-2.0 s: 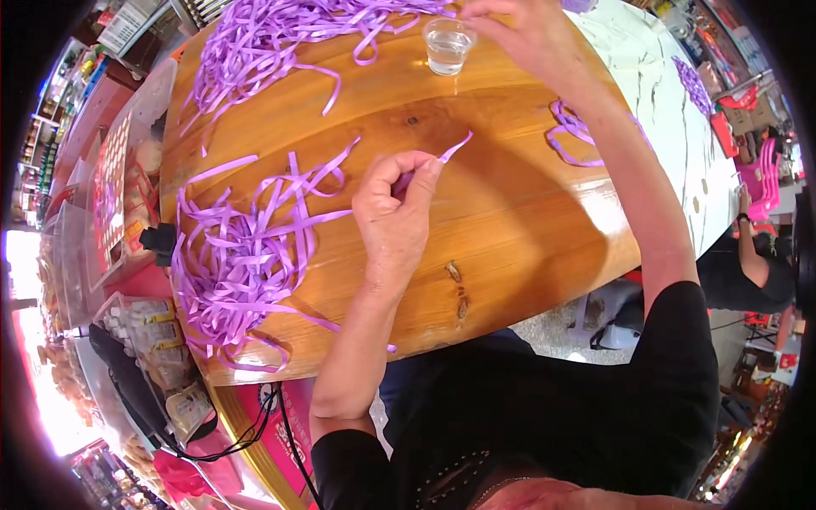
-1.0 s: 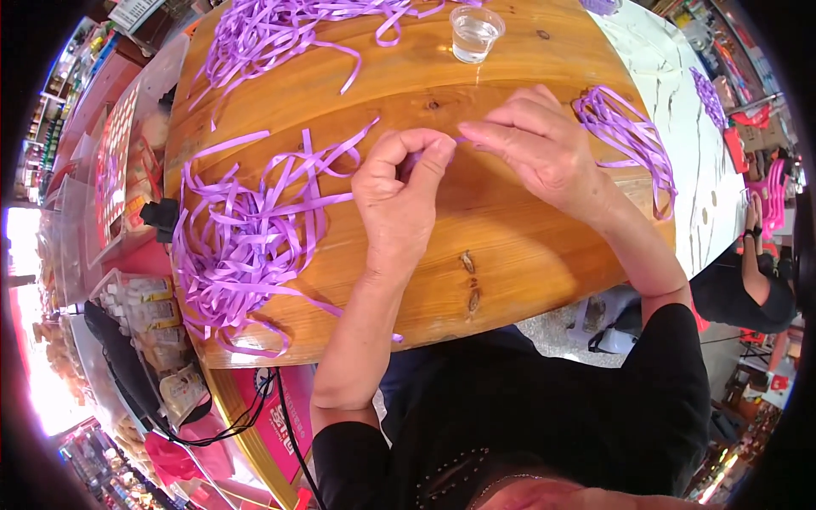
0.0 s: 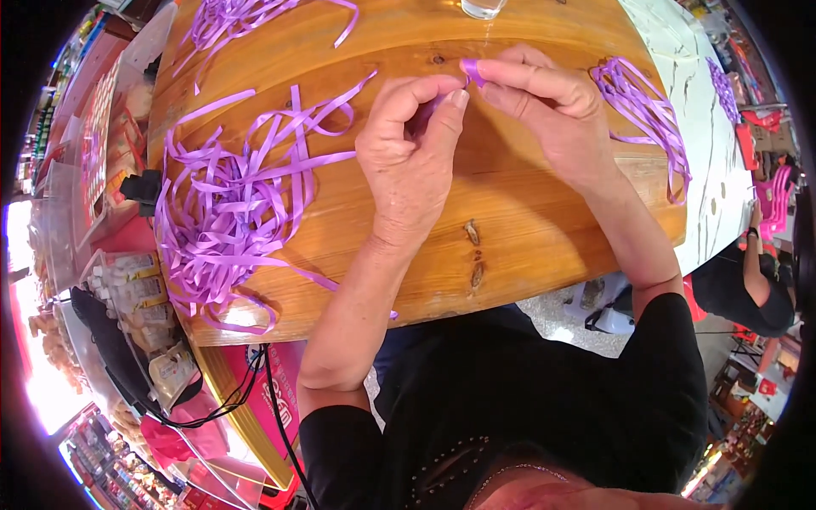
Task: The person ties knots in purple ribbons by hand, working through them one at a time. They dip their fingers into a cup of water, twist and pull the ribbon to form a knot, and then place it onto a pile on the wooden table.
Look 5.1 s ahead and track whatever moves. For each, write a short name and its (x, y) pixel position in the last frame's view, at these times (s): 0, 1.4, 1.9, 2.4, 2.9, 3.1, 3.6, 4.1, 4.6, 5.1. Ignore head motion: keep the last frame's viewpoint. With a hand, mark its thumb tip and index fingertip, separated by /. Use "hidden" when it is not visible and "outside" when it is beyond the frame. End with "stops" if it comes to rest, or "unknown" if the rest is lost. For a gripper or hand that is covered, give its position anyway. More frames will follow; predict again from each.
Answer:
purple satin ribbon: (469, 71) (481, 120) (479, 106) (488, 103) (487, 99) (484, 99) (486, 105) (476, 107) (490, 108) (483, 100)
left hand: (459, 98)/(454, 87) (474, 126)/(468, 119) (472, 113)/(465, 98) (473, 109)/(476, 97) (485, 113)/(480, 98) (480, 112)/(477, 97) (480, 113)/(483, 102) (461, 109)/(468, 102) (476, 116)/(480, 104) (463, 111)/(465, 103)
right hand: (493, 96)/(472, 61) (515, 134)/(505, 111) (508, 119)/(511, 107) (504, 99)/(495, 104) (511, 99)/(503, 97) unknown

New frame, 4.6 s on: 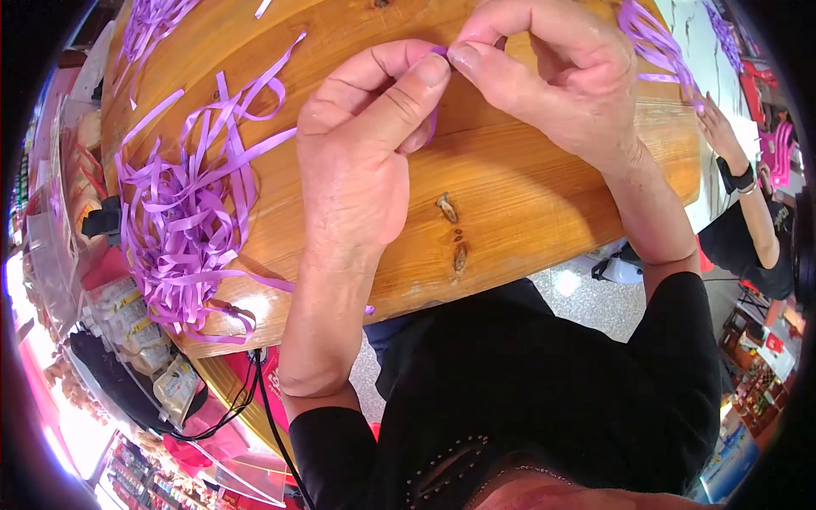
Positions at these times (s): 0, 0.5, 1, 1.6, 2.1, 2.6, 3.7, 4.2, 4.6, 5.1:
purple satin ribbon: (439, 52) (428, 42) (406, 113) outside (476, 3) (611, 84) (454, 256) (421, 260) (378, 256) (463, 291)
left hand: (421, 66)/(430, 49) (406, 62)/(409, 51) (373, 96)/(378, 77) (354, 65)/(357, 57) (315, 155)/(303, 135) (407, 258)/(409, 241) (272, 391)/(264, 393) (191, 404)/(193, 395) (173, 383)/(171, 363) (207, 344)/(224, 322)
right hand: (491, 80)/(498, 68) (488, 45)/(477, 31) (455, 98)/(444, 77) unknown

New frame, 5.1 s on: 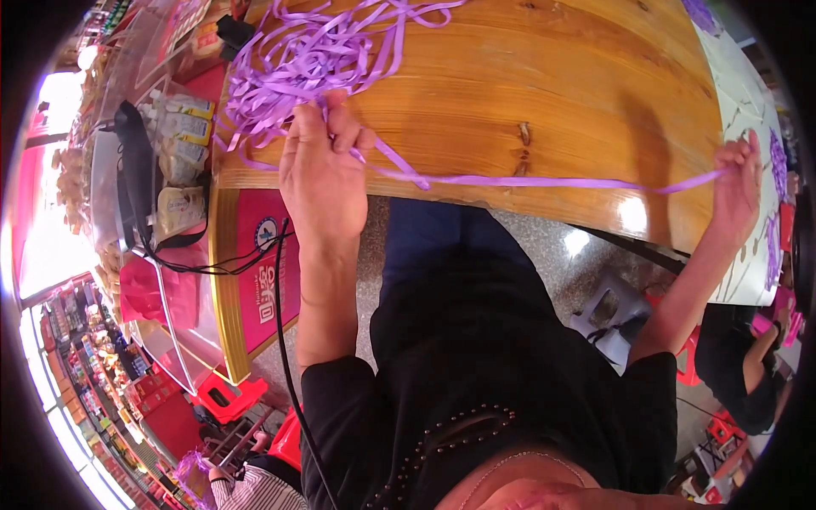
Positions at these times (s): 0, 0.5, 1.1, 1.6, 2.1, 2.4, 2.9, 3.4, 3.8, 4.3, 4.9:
purple satin ribbon: (523, 182) (557, 189) (539, 165) (541, 171) (542, 178) (554, 200) (569, 197) (605, 116) (637, 115) (687, 111) (658, 105)
left hand: (304, 106)/(334, 100) (458, 148)/(464, 140) (525, 182)/(515, 163) (526, 190)/(518, 176) (539, 200)/(531, 182) (546, 221)/(538, 204) (560, 222)/(555, 212) (545, 139)/(562, 160) (463, 92)/(498, 116) (547, 26)/(561, 26) (404, 68)/(405, 54)
right hand: (751, 162)/(749, 136) (568, 153)/(570, 113) (540, 177)/(540, 155) (539, 187)/(541, 168) (540, 212)/(552, 182) (553, 236)/(557, 200) (558, 227)/(566, 199) (583, 183)/(568, 118) (621, 180)/(612, 143) (737, 204)/(728, 178) (676, 141)/(676, 126)

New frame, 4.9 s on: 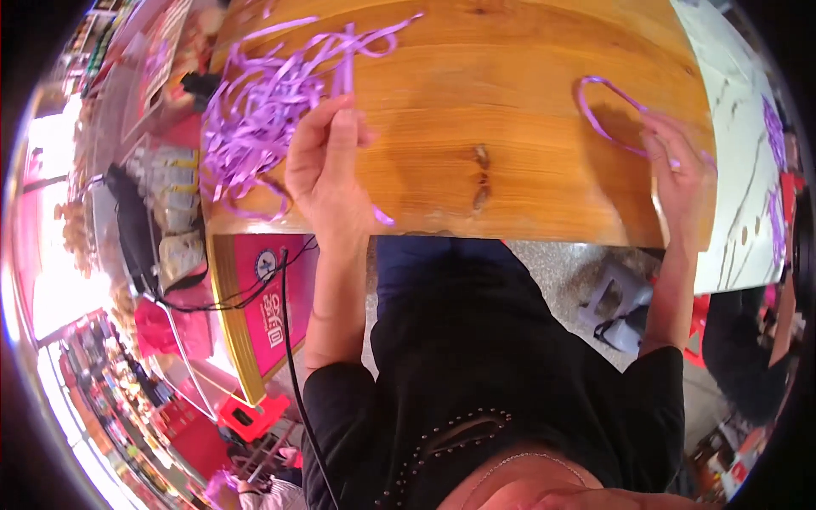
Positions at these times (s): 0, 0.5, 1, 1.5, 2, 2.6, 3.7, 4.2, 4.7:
purple satin ribbon: (625, 99) (544, 129) stops
purple satin ribbon: (380, 215) (380, 215) (302, 149) (473, 97) (524, 97) (527, 126) (487, 123) (506, 119) (369, 159)
left hand: (342, 117)/(343, 101) (228, 198)/(227, 182) (264, 177)/(248, 162) (397, 122)/(389, 119) (495, 111)/(501, 99) (506, 109)/(506, 105) (515, 121)/(509, 113) (501, 119)/(502, 111) (490, 116)/(488, 111)
right hand: (653, 134)/(652, 116) (353, 186)/(357, 161) (339, 151)/(337, 144) (584, 113)/(569, 98) (538, 102)/(520, 76) (535, 146)/(521, 134) (523, 122)/(519, 99) (518, 134)/(504, 105) (521, 138)/(491, 101)

